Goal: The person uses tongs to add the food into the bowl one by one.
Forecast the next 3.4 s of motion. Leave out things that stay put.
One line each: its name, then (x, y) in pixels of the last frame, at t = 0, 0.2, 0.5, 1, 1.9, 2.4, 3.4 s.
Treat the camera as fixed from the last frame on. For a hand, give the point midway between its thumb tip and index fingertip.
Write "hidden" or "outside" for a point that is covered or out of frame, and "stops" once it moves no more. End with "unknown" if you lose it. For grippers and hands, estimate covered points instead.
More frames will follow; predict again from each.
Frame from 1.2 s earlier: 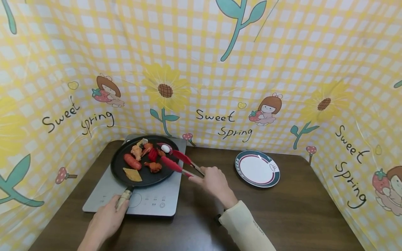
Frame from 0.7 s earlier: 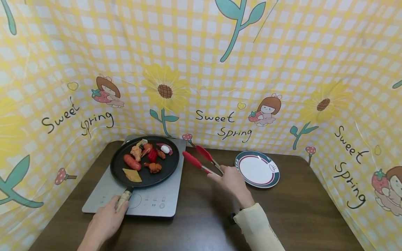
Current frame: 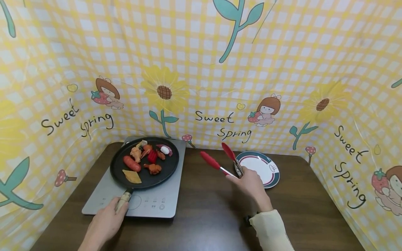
red-tipped metal tongs: (230, 167) (234, 168) (244, 168) (261, 176) (270, 185) stops
right hand: (226, 176) (230, 177) (239, 176) (257, 181) (267, 194) (267, 196) (267, 199)

